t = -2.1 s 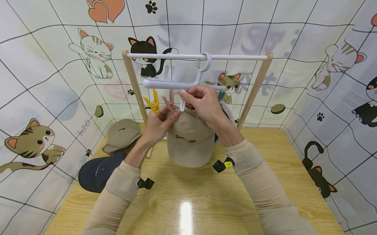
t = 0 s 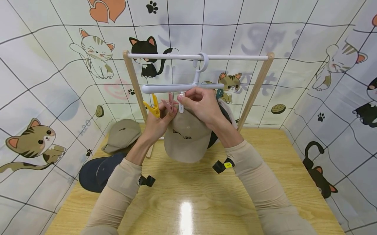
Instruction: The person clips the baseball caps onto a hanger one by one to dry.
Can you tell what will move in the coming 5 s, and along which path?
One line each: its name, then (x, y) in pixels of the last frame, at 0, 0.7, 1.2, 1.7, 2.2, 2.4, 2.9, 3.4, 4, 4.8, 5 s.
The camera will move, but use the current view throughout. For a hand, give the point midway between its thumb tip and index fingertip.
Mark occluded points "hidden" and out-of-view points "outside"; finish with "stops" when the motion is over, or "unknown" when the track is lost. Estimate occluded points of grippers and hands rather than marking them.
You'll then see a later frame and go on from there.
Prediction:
beige baseball cap with dark lettering: (187, 136) (187, 135) (186, 134) (186, 133) (185, 132) (186, 131) (188, 130) (187, 131) (186, 131) (176, 122) (176, 122)
left hand: (180, 107) (179, 105) (178, 104) (177, 103) (173, 106) (170, 107) (162, 115) (149, 123) (135, 139) (129, 153) (128, 156)

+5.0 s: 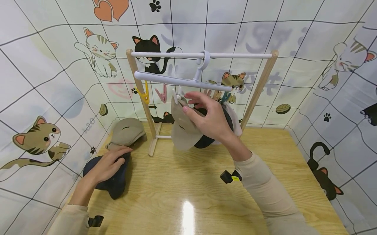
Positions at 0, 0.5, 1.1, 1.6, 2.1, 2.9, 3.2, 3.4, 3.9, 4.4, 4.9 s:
navy baseball cap: (109, 176) (109, 176) (106, 175) (104, 173) (106, 173) (127, 171) (129, 169) (128, 167) (121, 162) (123, 162) (126, 160)
left hand: (131, 154) (130, 161) (128, 164) (125, 163) (129, 159) (138, 151) (140, 152) (141, 152) (141, 150) (145, 149) (147, 145)
right hand: (187, 102) (180, 102) (172, 103) (169, 104) (166, 103) (161, 93) (159, 89) (160, 87) (159, 84) (154, 84) (155, 83)

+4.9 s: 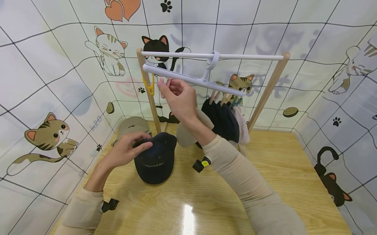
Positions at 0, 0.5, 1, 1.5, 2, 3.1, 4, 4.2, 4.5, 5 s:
navy baseball cap: (156, 159) (160, 158) (168, 158) (174, 156) (177, 149) (178, 143) (181, 140) stops
left hand: (154, 144) (157, 143) (160, 143) (166, 139) (170, 131) (174, 121) (173, 117) (173, 116) (172, 115) (171, 113)
right hand: (164, 83) (165, 84) (168, 87) (169, 88) (168, 90) (171, 93) stops

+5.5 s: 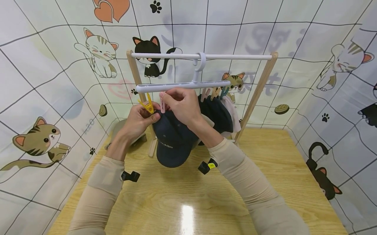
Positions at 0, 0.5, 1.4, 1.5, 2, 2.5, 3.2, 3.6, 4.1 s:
navy baseball cap: (174, 138) (173, 139) (173, 137) (173, 137) (171, 136) (169, 134) (170, 130) stops
left hand: (164, 113) (163, 112) (163, 108) (163, 108) (162, 107) (161, 105) (160, 101) (158, 100) (157, 101)

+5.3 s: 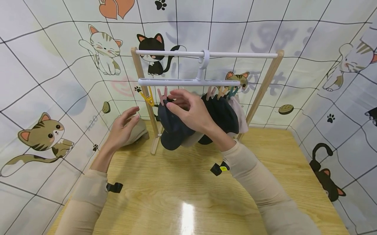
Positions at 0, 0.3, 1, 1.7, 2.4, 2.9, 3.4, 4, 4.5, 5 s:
khaki baseball cap with small logo: (133, 133) (133, 133) (133, 133) (133, 133) (133, 133) (125, 128) (123, 129) (123, 128) (122, 131) (122, 136)
left hand: (140, 112) (134, 117) (132, 128) (136, 135) (136, 136) (135, 135) (135, 135) (129, 132) (123, 133) (123, 136)
right hand: (172, 98) (173, 100) (169, 102) (153, 101) (149, 96) (146, 92) (144, 91) (143, 89) (142, 91) (144, 94)

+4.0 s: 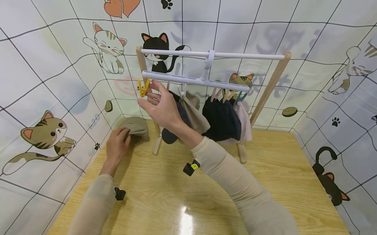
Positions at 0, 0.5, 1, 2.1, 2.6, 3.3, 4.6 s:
khaki baseball cap with small logo: (133, 130) (134, 133) (135, 138) (140, 152) (147, 154) (154, 160) (168, 165)
left hand: (131, 132) (125, 132) (126, 135) (140, 135) (141, 140) (152, 148) (156, 142)
right hand: (147, 89) (146, 91) (149, 94) (150, 96) (152, 99) (154, 101) (154, 103)

